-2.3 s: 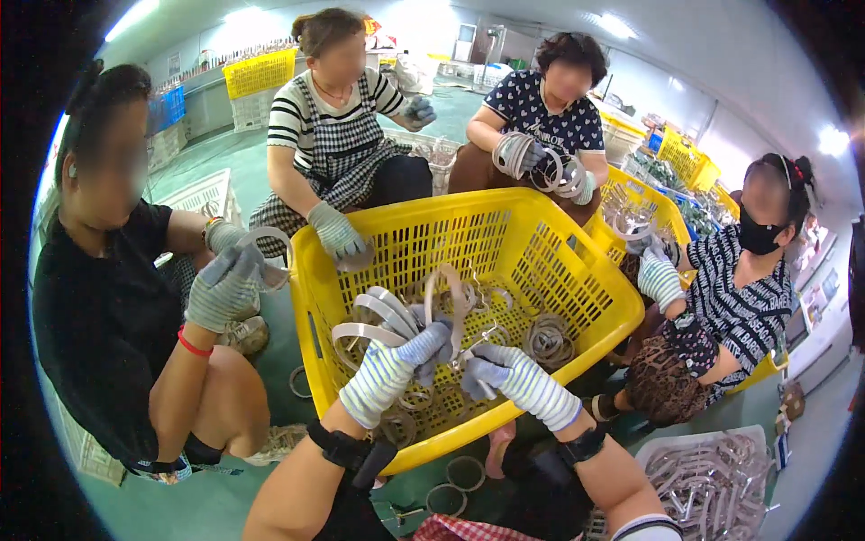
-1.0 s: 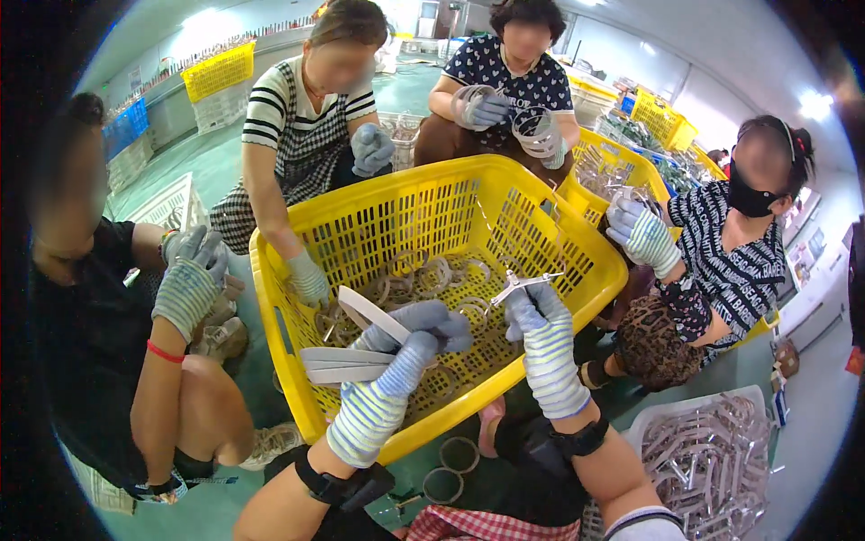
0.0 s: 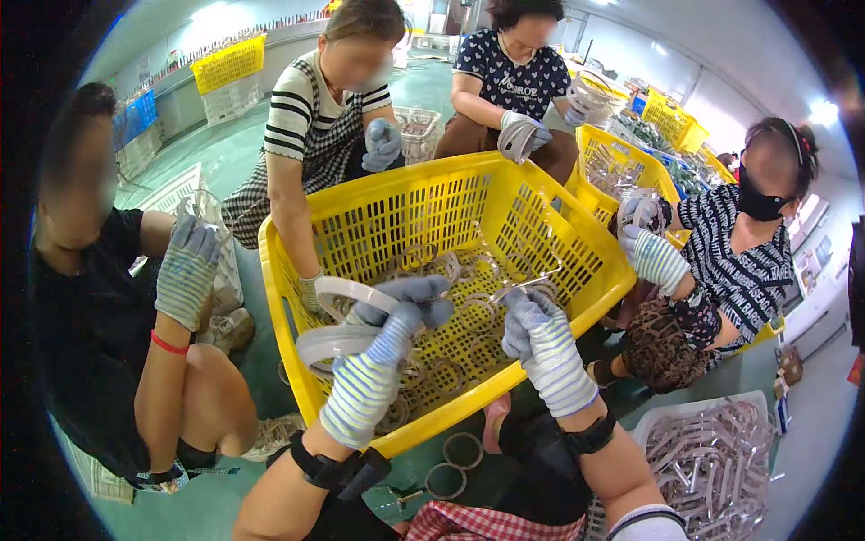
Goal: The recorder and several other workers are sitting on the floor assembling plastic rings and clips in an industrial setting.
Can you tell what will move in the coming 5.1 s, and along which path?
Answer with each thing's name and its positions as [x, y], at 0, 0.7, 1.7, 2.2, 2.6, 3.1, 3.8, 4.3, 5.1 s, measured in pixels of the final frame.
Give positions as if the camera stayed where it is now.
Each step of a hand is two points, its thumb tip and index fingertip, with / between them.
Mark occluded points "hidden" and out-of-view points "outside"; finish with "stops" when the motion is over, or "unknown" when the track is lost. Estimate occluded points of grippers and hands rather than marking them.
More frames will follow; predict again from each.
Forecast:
three-pronged metal wire rack: [520, 287] [533, 323] [467, 345] [468, 350] [490, 330] [486, 308] [488, 304] [473, 318] [463, 307]
bunch of grey plastic rings: [345, 322] [359, 334] [286, 330] [290, 342] [294, 361] [291, 358] [347, 400] [344, 394] [331, 372]
pale pink plastic ring: hidden [446, 325] [390, 282] [419, 303] [421, 296] [460, 264] [471, 279] [458, 279] [451, 277]
left hand: [406, 305]/[417, 280] [443, 353]/[457, 335] [344, 290]/[352, 288] [387, 328]/[390, 315] [404, 359]/[393, 324] [395, 318]/[390, 263] [433, 344]/[440, 299] [444, 359]/[416, 278] [424, 332]/[394, 267]
right hand: [511, 293]/[516, 310] [493, 319]/[479, 322] [486, 367]/[482, 343] [492, 366]/[490, 359] [510, 333]/[510, 324] [508, 313]/[492, 330] [506, 304]/[491, 319] [500, 316]/[480, 339] [490, 313]/[456, 334]

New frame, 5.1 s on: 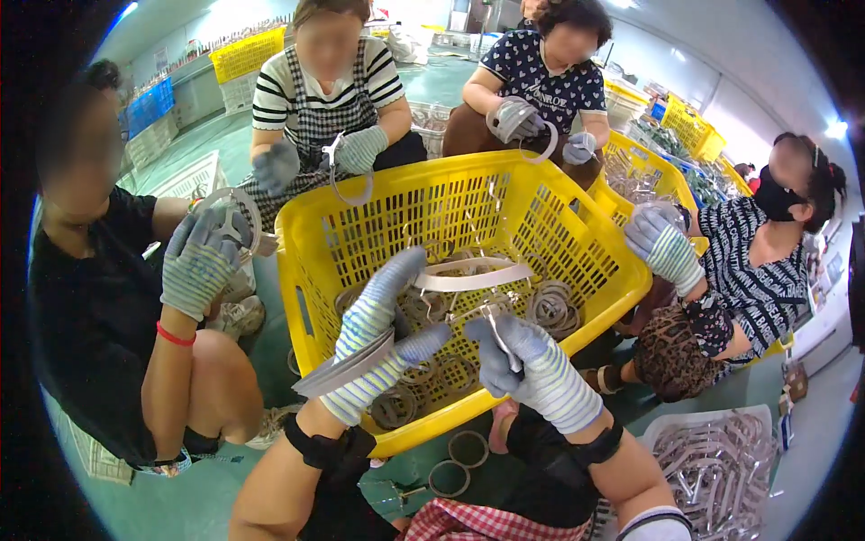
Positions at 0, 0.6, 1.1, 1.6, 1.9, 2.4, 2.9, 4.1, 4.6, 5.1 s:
three-pronged metal wire rack: [484, 306] [473, 317] [483, 326] [545, 351] [506, 403] [513, 388] [558, 335] [470, 321] [485, 320] [474, 323]
bunch of grey plastic rings: [343, 368] [345, 389] [338, 388] [374, 385] [434, 425] [433, 397] [343, 408] [296, 359] [300, 356] [326, 383]
pale pink plastic ring: [473, 275] [467, 297] [472, 307] [546, 337] [503, 395] [516, 372] [569, 321] [484, 323] [490, 323] [478, 326]
grey plastic ring: hidden hidden hidden hidden hidden hidden [481, 355] [412, 295] [457, 281] [449, 285]
left hand: [443, 330]/[414, 261] [443, 345]/[440, 302] [436, 352]/[433, 305] [475, 411]/[474, 401] [507, 493]/[507, 474] [488, 465]/[490, 434] [442, 392]/[451, 374] [389, 342]/[390, 310] [379, 317]/[375, 271] [406, 334]/[416, 310]
right hand: [512, 313]/[475, 333] [482, 335]/[468, 335] [508, 339]/[470, 351] [510, 359]/[499, 342] [476, 435]/[453, 400] [481, 408]/[461, 375] [539, 327]/[522, 326] [495, 341]/[495, 321] [503, 335]/[490, 342] [489, 332]/[473, 341]

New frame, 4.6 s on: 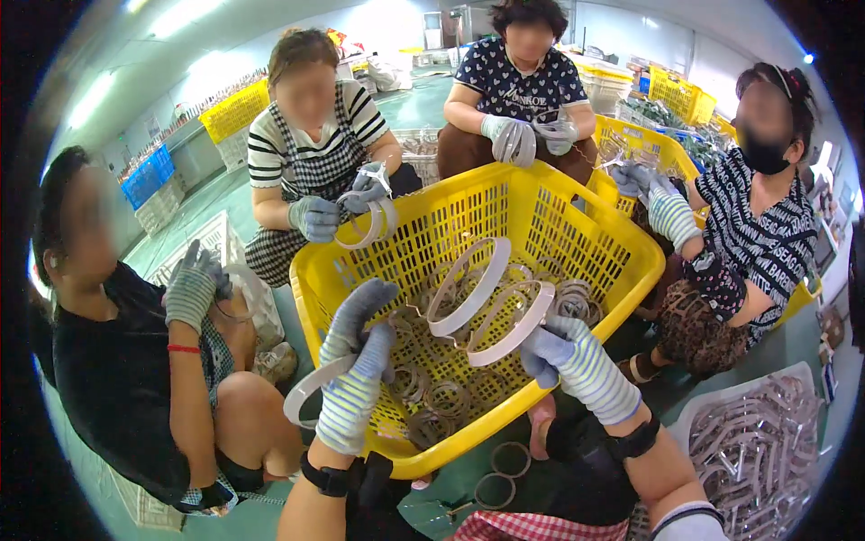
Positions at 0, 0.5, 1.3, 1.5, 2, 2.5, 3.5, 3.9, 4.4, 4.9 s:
three-pronged metal wire rack: [506, 322] [493, 327] [489, 328] [489, 319] [489, 319] [516, 368] [557, 312] [499, 342] [488, 339] [494, 336]
bunch of grey plastic rings: [316, 388] [349, 414] [351, 418] [339, 410] [342, 406] [421, 408] [322, 384] [300, 363] [307, 378] [320, 392]
pale pink plastic ring: [511, 325] [499, 330] [494, 326] [494, 320] [491, 316] [512, 368] [560, 316] [510, 351] [499, 336] [508, 331]
grey plastic ring: [469, 287] [461, 292] [467, 296] [466, 286] [469, 285] [528, 329] [565, 276] [480, 342] [466, 325] [474, 317]
grey plastic ring: hidden hidden hidden hidden hidden hidden [442, 305] [403, 303] [424, 303] [432, 299]
left hand: [392, 336]/[381, 291] [425, 351]/[431, 324] [427, 348]/[423, 325] [413, 339]/[406, 306] [424, 353]/[415, 303] [500, 457]/[504, 436] [425, 358]/[422, 353] [363, 311]/[373, 315] [396, 330]/[400, 324] [415, 350]/[418, 321]
right hand: [526, 334]/[515, 345] [511, 334]/[497, 347] [510, 333]/[505, 343] [505, 332]/[497, 337] [513, 318]/[486, 351] [482, 376]/[454, 344] [521, 327]/[515, 307] [508, 370]/[504, 349] [507, 360]/[503, 343] [511, 354]/[506, 335]

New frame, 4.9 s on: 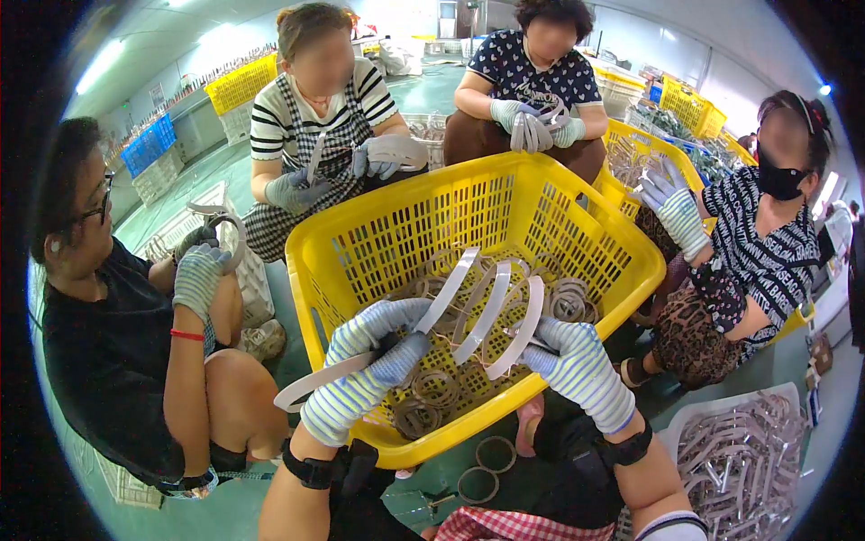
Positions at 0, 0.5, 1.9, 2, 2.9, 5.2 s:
three-pronged metal wire rack: [503, 333] [507, 329] [817, 446] [798, 442] hidden hidden
bunch of grey plastic rings: [319, 383] [301, 376] hidden hidden [323, 344] hidden
pale pink plastic ring: [518, 329] [515, 337] [813, 452] [793, 447] hidden hidden
grey plastic ring: [484, 312] [489, 307] [820, 445] [801, 440] hidden hidden
grey plastic ring: [446, 291] [461, 277] hidden [808, 437] hidden hidden
left hand: [424, 343]/[429, 312] [389, 320]/[398, 295] [370, 295]/[379, 265] [394, 292]/[405, 263] [418, 309]/[432, 302] [403, 424]/[397, 422]
right hand: [519, 353]/[515, 333] [531, 344]/[510, 366] [813, 429]/[808, 426] [814, 442]/[808, 438] [651, 228]/[614, 215] [592, 299]/[591, 289]

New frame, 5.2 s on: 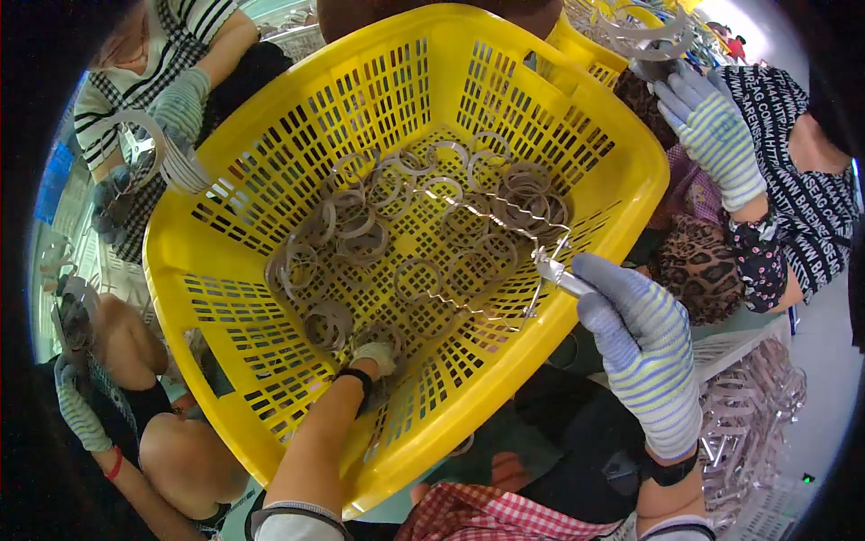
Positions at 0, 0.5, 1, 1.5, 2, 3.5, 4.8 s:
three-pronged metal wire rack: [530, 264] [596, 186] [584, 287] [573, 390] [417, 458] [375, 302] [380, 324]
bunch of pale plastic rings: [381, 352] [419, 305] [387, 444] [229, 398] [250, 450] [232, 417] [236, 444]
left hand: [364, 366]/[357, 364] [411, 313]/[407, 305] [316, 479]/[340, 446] [231, 442]/[234, 388] [294, 475]/[312, 431] [163, 404]/[168, 352] [227, 434]/[213, 365]
right hand: [594, 305]/[590, 269] [657, 261]/[629, 216] [512, 335]/[484, 284] [427, 444]/[413, 379] [366, 464]/[346, 433] [368, 349]/[368, 328] [398, 354]/[414, 294]

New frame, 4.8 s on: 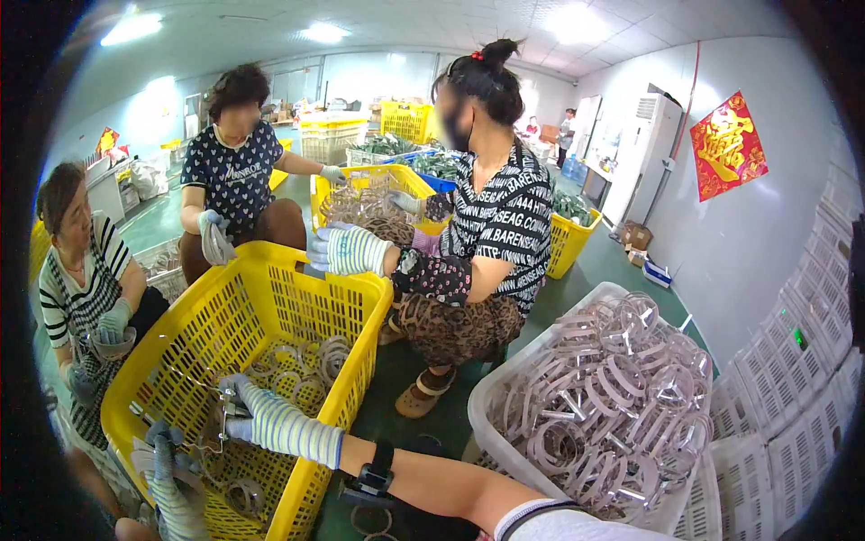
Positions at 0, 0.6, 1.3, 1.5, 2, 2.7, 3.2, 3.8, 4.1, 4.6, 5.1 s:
three-pronged metal wire rack: [216, 406] [227, 412] [261, 398] [271, 381] [274, 368] [250, 433] [242, 411] [231, 401] [233, 397] [212, 411] [219, 410]
bunch of pale plastic rings: [165, 463] [141, 471] [221, 466] [205, 464] [190, 473] [148, 465] [137, 450] [139, 444] [151, 444] [141, 449] [165, 470]
pale pink plastic ring: hidden hidden hidden hidden [248, 413] [180, 429] [178, 414] [178, 390] [192, 379] [182, 381] [207, 400]
left hand: [160, 445]/[155, 422] [162, 445]/[162, 431] [276, 472]/[294, 479] [258, 456]/[266, 437] [252, 458]/[250, 453] [162, 441]/[168, 433] [197, 458]/[183, 436] [187, 429]/[177, 421] [202, 447]/[188, 407] [198, 443]/[161, 399] [223, 446]/[195, 432]
right hand: [228, 421]/[225, 391] [221, 399]/[224, 402] [247, 419]/[244, 407] [253, 405]/[249, 391] [264, 379]/[260, 363] [263, 420]/[243, 420] [254, 401]/[234, 396] [245, 383]/[223, 372] [238, 400]/[218, 384] [208, 404]/[210, 412] [215, 420]/[219, 426]

